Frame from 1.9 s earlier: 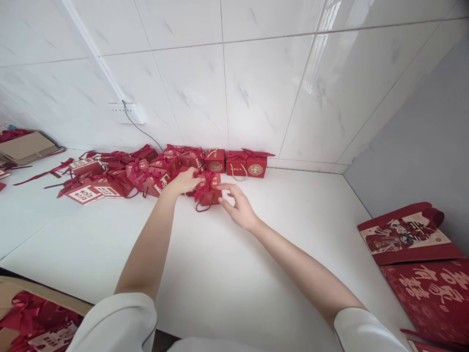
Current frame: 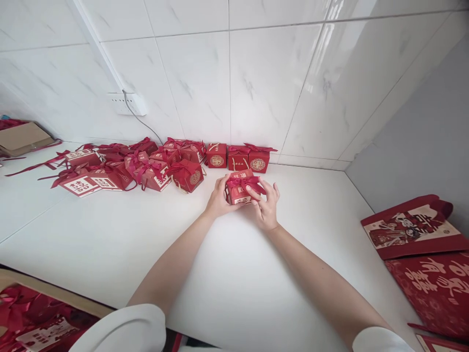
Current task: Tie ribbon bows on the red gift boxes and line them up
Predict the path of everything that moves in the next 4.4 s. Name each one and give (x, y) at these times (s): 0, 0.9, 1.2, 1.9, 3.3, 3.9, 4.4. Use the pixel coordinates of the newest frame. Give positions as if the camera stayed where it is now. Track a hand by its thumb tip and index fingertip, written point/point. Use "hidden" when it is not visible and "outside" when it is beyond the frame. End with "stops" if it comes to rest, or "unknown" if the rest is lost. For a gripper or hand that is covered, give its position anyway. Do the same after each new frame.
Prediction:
red gift box with ribbon bow and white label: (241, 188) (242, 188) (244, 191) (248, 184) stops
left hand: (243, 204)/(229, 173) (227, 181)/(232, 182) (231, 184)/(231, 187) (237, 187)/(239, 175) (246, 200)/(238, 177) (231, 184)/(235, 174) (235, 186)/(234, 173)
right hand: (254, 200)/(247, 188) (252, 188)/(256, 176) (250, 190)/(254, 179) (256, 185)/(257, 177) (264, 184)/(264, 174) (260, 186)/(260, 171) unknown

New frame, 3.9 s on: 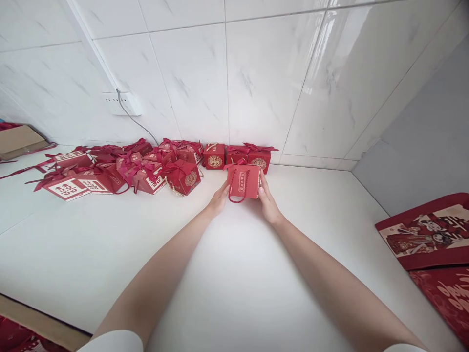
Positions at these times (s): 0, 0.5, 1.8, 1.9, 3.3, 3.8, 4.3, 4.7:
red gift box with ribbon bow and white label: (244, 182) (247, 184) (240, 182) (238, 181) (241, 189) (241, 194) (249, 188) (249, 189)
left hand: (230, 185)/(233, 174) (234, 187)/(233, 174) (232, 186)/(233, 178) (226, 181)/(234, 181) (225, 190)/(234, 183) (212, 179)/(209, 187) (204, 169)/(205, 174) (209, 171)/(215, 171)

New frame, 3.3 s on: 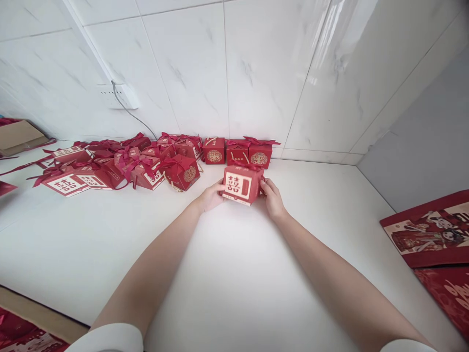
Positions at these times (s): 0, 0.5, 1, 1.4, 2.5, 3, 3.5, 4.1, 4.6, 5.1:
red gift box with ribbon bow and white label: (241, 185) (241, 189) (249, 183) (249, 185) (254, 178) (240, 189) (251, 205) (251, 196) (249, 200) (249, 200)
left hand: (224, 185)/(233, 179) (211, 174)/(208, 182) (203, 165)/(204, 169) (208, 166)/(214, 167) (236, 177)/(242, 181) (221, 174)/(234, 179) (236, 182)/(243, 180) (226, 181)/(229, 181) (239, 196)/(236, 190) (240, 180)/(235, 185)
right hand: (262, 182)/(257, 185) (278, 180)/(278, 178) (297, 166)/(300, 162) (284, 172)/(286, 162) (272, 166)/(257, 178) (272, 176)/(269, 166) (273, 170)/(274, 174) (229, 205)/(228, 208) (265, 198)/(265, 204) (269, 214)/(267, 222)

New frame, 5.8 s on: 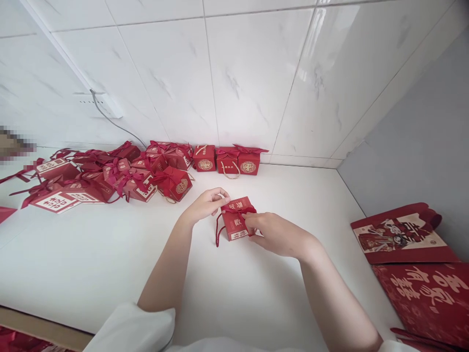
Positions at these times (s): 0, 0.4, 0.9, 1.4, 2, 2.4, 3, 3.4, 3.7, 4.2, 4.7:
red gift box with ribbon bow and white label: (237, 219) (241, 219) (240, 217) (242, 214) (244, 215) stops
left hand: (232, 200)/(229, 202) (229, 212)/(236, 208) (233, 200)/(239, 190) (235, 195)/(232, 204) (236, 200)/(239, 199) (239, 203)/(243, 203) (240, 209)/(239, 216) (236, 207)/(236, 215) (233, 207)/(231, 215) (233, 209)/(230, 217) (235, 203)/(229, 209)
right hand: (255, 234)/(254, 243) (260, 208)/(257, 213) (258, 213)/(255, 216) (255, 210)/(257, 211) (257, 207)/(259, 213) (254, 198)/(257, 206) (255, 203)/(256, 215) (257, 205)/(255, 216) (257, 205)/(254, 215) (257, 207)/(258, 218) (260, 201)/(260, 211)

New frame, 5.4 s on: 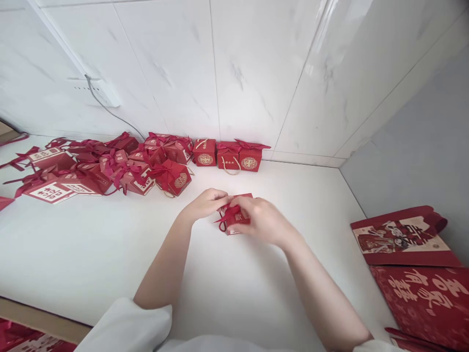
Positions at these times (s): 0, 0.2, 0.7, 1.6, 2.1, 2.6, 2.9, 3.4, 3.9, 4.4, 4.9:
left hand: (235, 198)/(225, 209) (233, 194)/(220, 207) (243, 204)/(241, 204) (238, 205)/(238, 206) (238, 206)/(237, 208) (240, 214)/(237, 210) (239, 212)/(238, 211) (240, 212)/(239, 210) (240, 214)/(239, 208) (237, 212)/(237, 210) (236, 213)/(237, 211)
right hand: (233, 222)/(232, 210) (235, 220)/(234, 228) (249, 226)/(250, 234) (247, 214)/(245, 209) (229, 235)/(229, 225) (235, 231)/(235, 238) (233, 235)/(230, 242) (238, 244)/(246, 253) (259, 202)/(249, 202) (255, 211)/(262, 215) (263, 214)/(270, 217)

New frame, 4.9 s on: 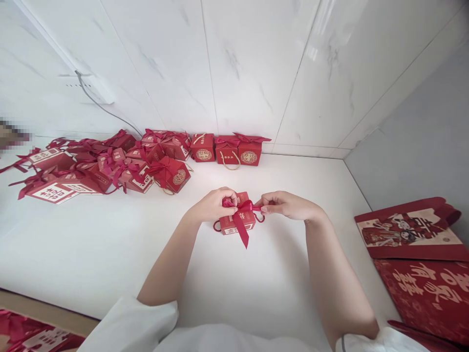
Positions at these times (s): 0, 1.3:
left hand: (235, 209)/(236, 207) (231, 207)/(229, 213)
right hand: (262, 210)/(269, 214) (246, 209)/(247, 212)

